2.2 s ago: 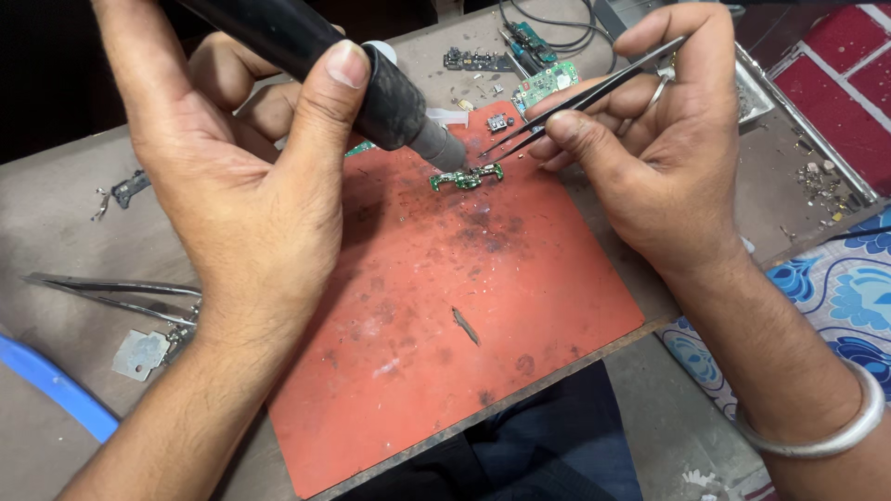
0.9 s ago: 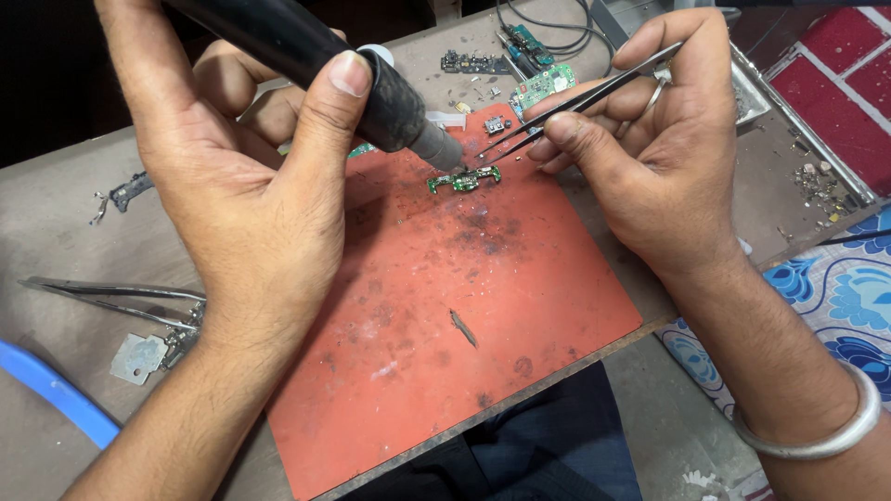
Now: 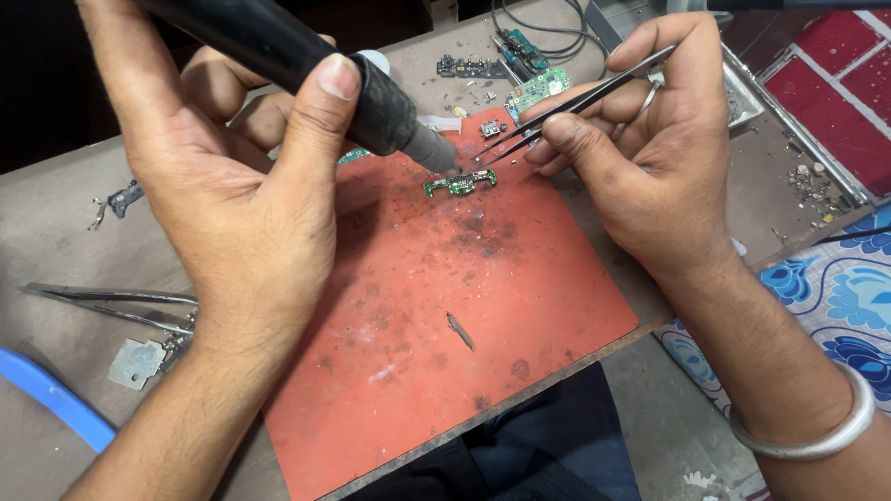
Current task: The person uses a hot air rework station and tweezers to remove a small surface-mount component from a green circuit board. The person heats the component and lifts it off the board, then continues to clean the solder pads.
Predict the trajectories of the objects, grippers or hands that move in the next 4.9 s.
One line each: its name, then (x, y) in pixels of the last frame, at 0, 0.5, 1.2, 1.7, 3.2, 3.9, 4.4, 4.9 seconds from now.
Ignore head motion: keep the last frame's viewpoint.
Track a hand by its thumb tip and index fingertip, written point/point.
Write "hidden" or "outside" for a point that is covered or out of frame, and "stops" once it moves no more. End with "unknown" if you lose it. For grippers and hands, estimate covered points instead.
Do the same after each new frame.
black hot air gun: (320, 79) (324, 84) (305, 74) (310, 76) (330, 77) (343, 96) (364, 113) (346, 98)
black fine-tip tweezers: (575, 106) (572, 106) (569, 108) (568, 107) (560, 107) (558, 115) stops
left hand: (328, 93)/outside (340, 81)/outside (315, 78)/outside (316, 87)/outside (319, 90)/outside (331, 72)/(245, 45) (325, 85)/(277, 77) (331, 73)/(258, 54)
right hand: (562, 115)/(625, 61) (558, 117)/(619, 65) (556, 119)/(616, 63) (556, 120)/(616, 65) (554, 117)/(612, 72) (559, 123)/(601, 92) stops

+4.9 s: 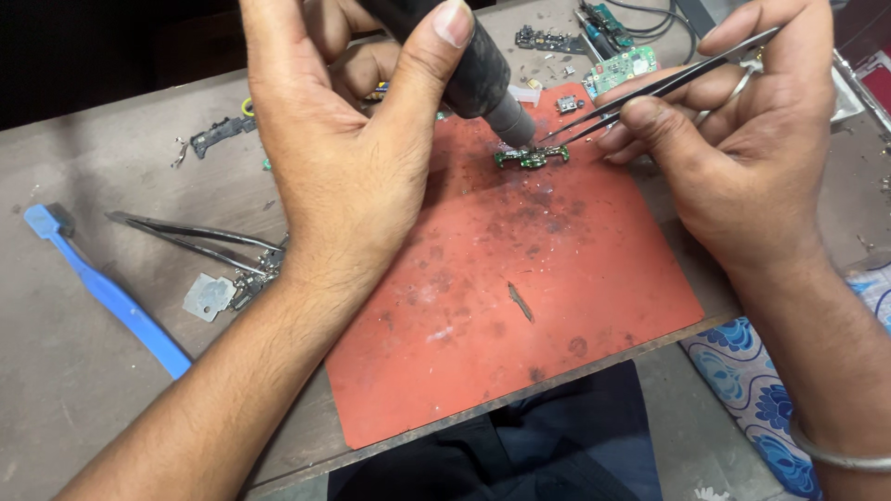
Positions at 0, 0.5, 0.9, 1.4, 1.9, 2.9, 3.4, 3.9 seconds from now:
black hot air gun: (452, 49) (453, 50) (452, 50) (436, 43) (425, 31) (421, 33) stops
left hand: (443, 20)/outside (442, 15)/outside (438, 22)/outside (436, 19)/outside (419, 51)/outside (438, 27)/outside (418, 49)/outside (432, 20)/outside
right hand: (649, 104)/(709, 66) (650, 101)/(716, 60) (650, 101)/(716, 60) (651, 102)/(720, 54) (653, 95)/(736, 47) (653, 99)/(729, 43) (655, 96)/(729, 37) (648, 90)/(723, 4)

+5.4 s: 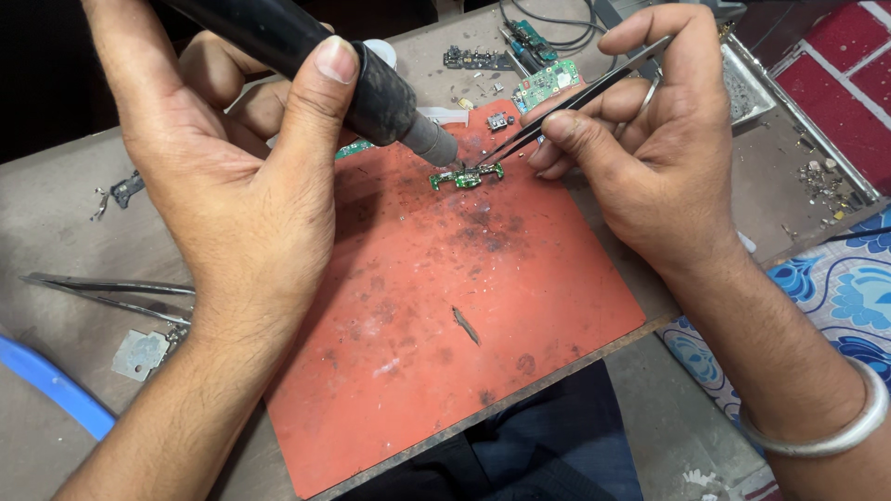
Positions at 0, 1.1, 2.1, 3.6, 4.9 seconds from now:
black hot air gun: (326, 70) (326, 70) (321, 72) (320, 76) (303, 70)
black fine-tip tweezers: (572, 103) (573, 104) (605, 85) (594, 95) (565, 149)
left hand: (333, 57)/outside (332, 65)/outside (324, 79)/outside (319, 84)/outside (305, 73)/outside
right hand: (563, 112)/(620, 45) (560, 111)/(619, 46) (594, 95)/(660, 42) (585, 101)/(654, 38) (532, 151)/(552, 132)

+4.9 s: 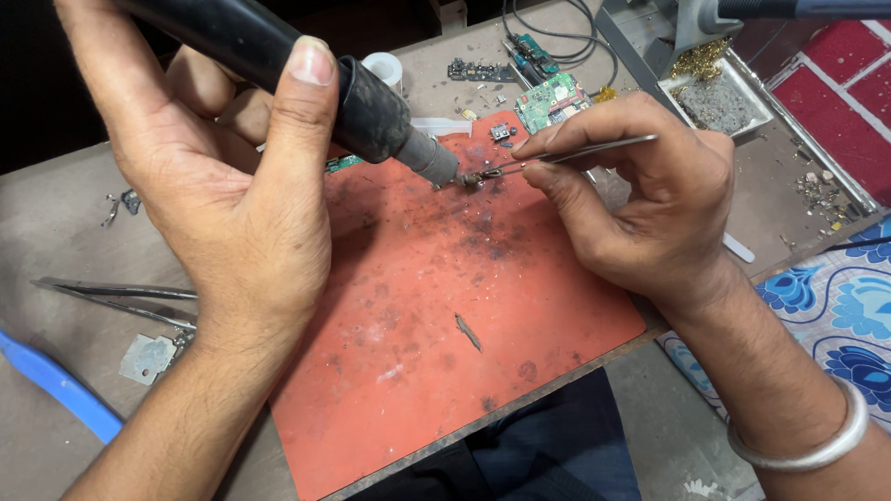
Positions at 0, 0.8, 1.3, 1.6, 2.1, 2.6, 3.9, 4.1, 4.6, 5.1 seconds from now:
black hot air gun: (309, 77) (304, 72) (310, 73) (317, 76) (333, 78) (330, 78) (340, 81) (330, 76) (341, 82) (339, 79)
black fine-tip tweezers: (568, 156) (596, 108) (587, 107) (587, 106) (572, 119) stops
left hand: (311, 79)/outside (306, 68)/outside (310, 76)/outside (320, 84)/outside (344, 72)/outside (338, 81)/outside (339, 90)/outside (341, 74)/outside (347, 84)/outside (344, 82)/outside
right hand: (536, 157)/(555, 139) (577, 114)/(598, 80) (566, 116)/(593, 84) (569, 120)/(593, 85) (558, 137)/(582, 111) (557, 140)/(574, 113) stops

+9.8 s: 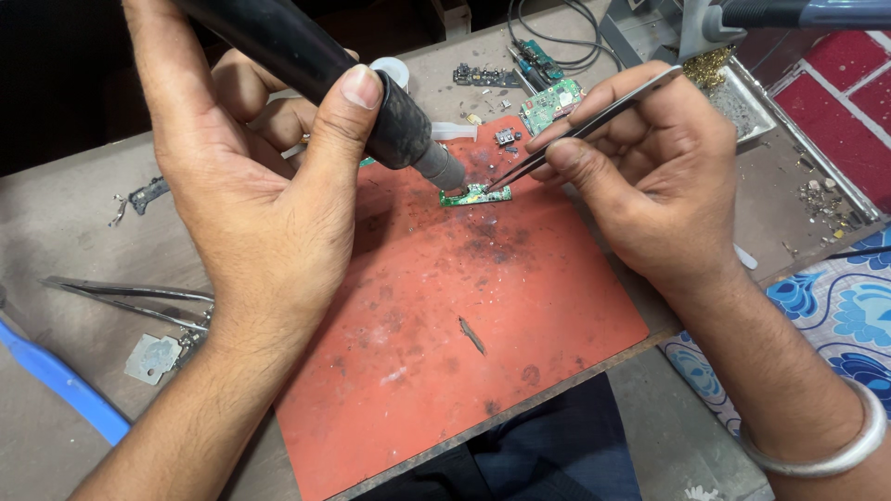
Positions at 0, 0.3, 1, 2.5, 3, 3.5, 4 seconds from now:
black fine-tip tweezers: (582, 129) (585, 126) (579, 132) (620, 110) (613, 119) (599, 122) (590, 134)
tiny surface-mount component: (486, 188) (486, 188) (486, 188) (507, 163) (507, 166) hidden hidden
left hand: (353, 100)/outside (356, 104)/outside (356, 87)/outside (347, 89)/outside (350, 69)/outside stops
right hand: (560, 141)/(583, 116) (557, 139)/(585, 114) (551, 147)/(578, 124) (587, 113)/(618, 87) (584, 122)/(612, 92) (573, 137)/(605, 90) (565, 149)/(590, 109)

